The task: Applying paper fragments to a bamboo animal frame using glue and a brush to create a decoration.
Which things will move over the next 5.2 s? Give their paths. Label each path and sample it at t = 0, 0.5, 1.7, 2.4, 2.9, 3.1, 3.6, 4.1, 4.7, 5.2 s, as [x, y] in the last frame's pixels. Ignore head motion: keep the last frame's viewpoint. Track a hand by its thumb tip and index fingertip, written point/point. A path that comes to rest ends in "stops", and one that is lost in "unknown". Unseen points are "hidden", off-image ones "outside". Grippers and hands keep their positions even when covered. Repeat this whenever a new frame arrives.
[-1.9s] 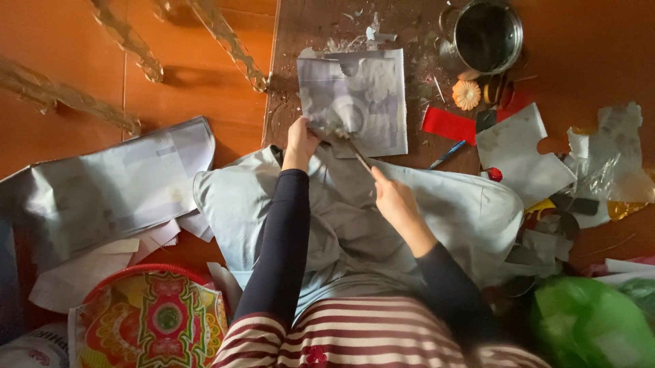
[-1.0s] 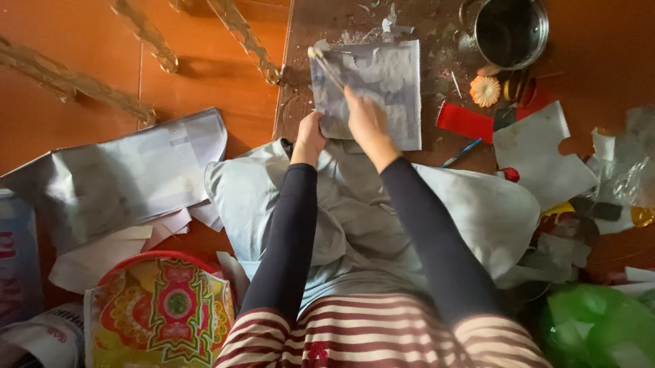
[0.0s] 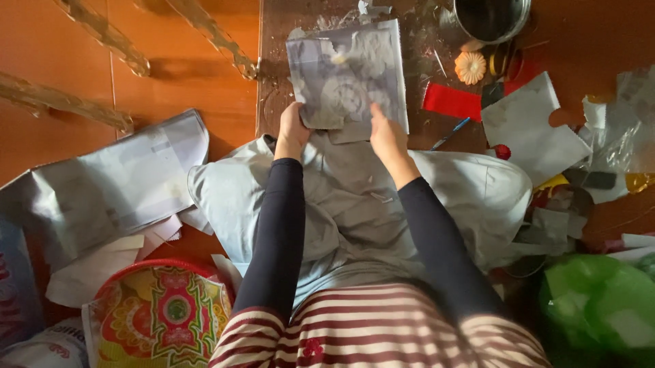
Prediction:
wooden glue brush: [357, 86] [404, 59] hidden hidden hidden hidden hidden [463, 62] stops
woven bamboo horse frame: [205, 26] [205, 26] [205, 26] outside outside outside [280, 107] [282, 131] [244, 86] [265, 96]
grey printed paper sheet: [346, 80] [351, 81] [375, 118] [401, 117] [478, 110] [521, 137] [492, 146] [398, 98] [376, 111] [406, 112]
left hand: [300, 102]/[312, 100] [303, 102]/[313, 100] [332, 172]/[344, 156] outside outside [310, 62]/outside [305, 143]/[284, 129] [333, 234]/[318, 230] [287, 197]/[264, 174] [260, 151]/[248, 139]
right hand: [371, 126]/[365, 113] [419, 87]/[418, 84] [384, 124]/[430, 61] [416, 164]/[410, 159] [473, 159]/[485, 126] [523, 162]/[513, 169] [457, 163]/[452, 164] [383, 135]/[392, 119] [367, 137]/[388, 114] [402, 142]/[408, 129]

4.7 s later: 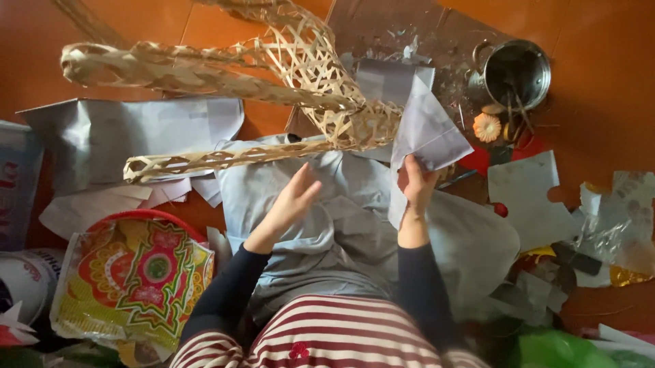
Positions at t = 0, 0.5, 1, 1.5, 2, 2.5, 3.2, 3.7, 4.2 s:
woven bamboo horse frame: [317, 82] [332, 97] [335, 121] [356, 112] [364, 122] [362, 129] [362, 129] [358, 131] [354, 129]
grey printed paper sheet: [425, 138] [451, 147] [425, 130] [410, 129] [410, 152] [425, 150] [405, 149] [396, 153] [398, 150]
left hand: [321, 189]/[305, 164] [314, 140]/[306, 127] [372, 181]/[372, 158] [379, 110]/[376, 89] [378, 115]/[379, 109] [382, 112]/[378, 110] [389, 115]/[382, 78] [415, 99]/[413, 96] [409, 97]/[412, 95]
right hand: [411, 158]/[434, 145] [439, 173]/[447, 164] [385, 165]/[385, 157] [398, 182]/[379, 148] [479, 162]/[480, 194] [495, 147]/[517, 129] [402, 174]/[424, 128] [402, 182]/[420, 126] [399, 177]/[427, 125]

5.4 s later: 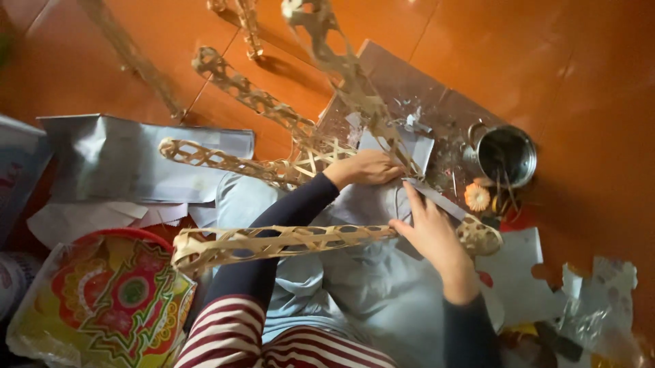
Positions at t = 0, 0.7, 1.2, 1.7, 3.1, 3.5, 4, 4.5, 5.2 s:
woven bamboo horse frame: [343, 169] [367, 160] [373, 163] [375, 160] [361, 175] [358, 176] [354, 172] [362, 174] [390, 160]
grey printed paper sheet: [381, 199] [403, 168] [407, 168] [404, 166] [399, 220] [401, 223] [396, 223] [394, 225] [402, 164]
left hand: [398, 172]/[395, 174] [394, 220]/[404, 187] [403, 217]/[394, 189] [384, 217]/[387, 196] [405, 213]/[412, 194] [404, 215]/[397, 203] [408, 206]/[401, 198] [413, 210]/[430, 173] [397, 126]/[404, 124]
right hand: [391, 223]/[408, 180] [435, 163]/[470, 136] [429, 158]/[460, 133] [430, 160]/[463, 133] [427, 199]/[436, 179] [418, 188]/[419, 193] [430, 180]/[437, 183] [420, 210]/[396, 192] [395, 214]/[428, 187]

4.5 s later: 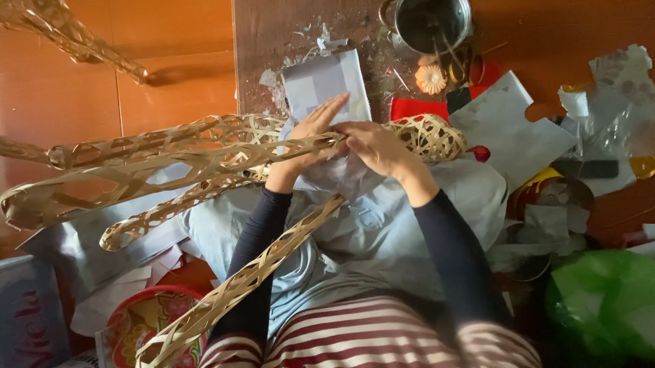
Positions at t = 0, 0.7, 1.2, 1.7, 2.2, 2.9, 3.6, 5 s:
woven bamboo horse frame: [281, 141] [294, 110] [273, 98] [265, 91] [265, 84] [261, 92] [221, 63] outside
grey printed paper sheet: [343, 169] [306, 107] [274, 95] [273, 80] [240, 35] [239, 43] [167, 40] outside
left hand: [349, 143]/[345, 96] [280, 72]/[291, 63] [199, 76]/[224, 51] [167, 65]/[204, 50] [92, 34]/[140, 6] [138, 89]/[177, 68] [154, 102]/[176, 83] [316, 138]/[306, 138]
right hand: [351, 142]/[333, 133] [322, 165]/[337, 118] [303, 166]/[313, 132] [351, 143]/[341, 134] [261, 159]/[286, 130] [264, 106]/[288, 46] [342, 185]/[316, 185] [419, 27]/[426, 16]

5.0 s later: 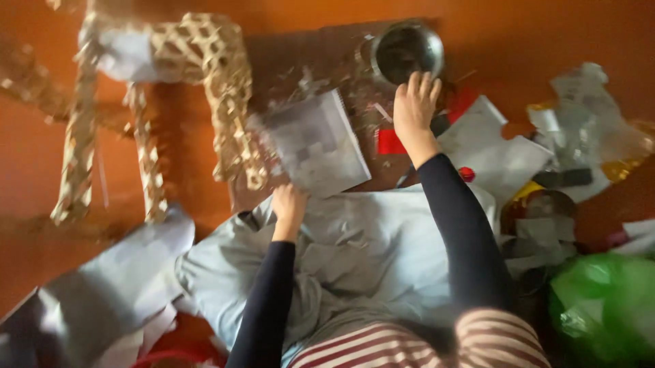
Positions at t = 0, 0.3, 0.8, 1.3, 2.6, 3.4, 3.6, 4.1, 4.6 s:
wooden glue brush: hidden [406, 83] [381, 108] [339, 142] [333, 150] [322, 208] [373, 144] [403, 97] [403, 97]
woven bamboo horse frame: [174, 51] [174, 51] [174, 51] [174, 51] [174, 51] [174, 51] [174, 51] [174, 51] [170, 86]
grey printed paper sheet: [315, 145] [315, 145] [315, 145] [316, 144] [314, 144] [314, 143] [314, 146] [313, 151] [349, 186]
left hand: [307, 194]/[297, 195] [292, 187]/[290, 188] [296, 189]/[296, 190] [297, 190]/[299, 183] [300, 188]/[302, 182] [290, 184]/[299, 179] [292, 182]/[301, 180] [298, 184]/[307, 182] [200, 173]/[208, 159]
right hand: [395, 94]/[399, 85] [409, 90]/[415, 88] [392, 144]/[382, 140] [367, 176]/[357, 156] [351, 183]/[358, 172] [354, 230]/[348, 215] [398, 179]/[393, 168] [313, 213]/[295, 185] [354, 208]/[338, 208]

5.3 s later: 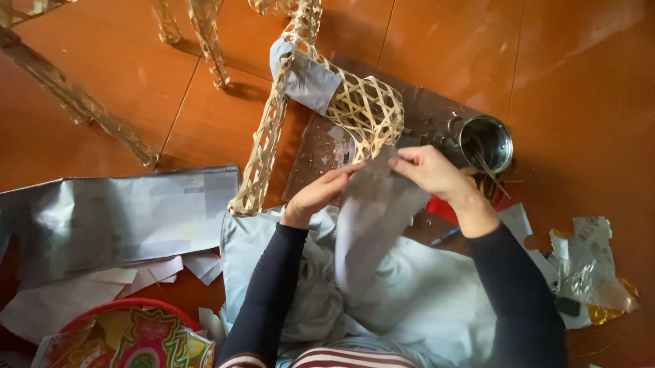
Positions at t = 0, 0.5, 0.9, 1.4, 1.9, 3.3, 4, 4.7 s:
grey printed paper sheet: [374, 215] [370, 181] [372, 176] [375, 174] [361, 173] [366, 157] [378, 155] [374, 152]
left hand: [349, 176]/[365, 167] [334, 163]/[333, 167] [334, 159]/[333, 164] [337, 159]/[336, 168] [332, 162]/[331, 171] [380, 172]/[366, 138] [383, 168]/[376, 138] [377, 161]/[377, 160]
right hand: [389, 169]/[385, 175] [401, 116]/[406, 126] [402, 108]/[405, 124] [371, 138]/[395, 125] [375, 139]/[409, 138] [373, 190]/[354, 184] [387, 216]/[361, 211] [385, 157]/[385, 160]

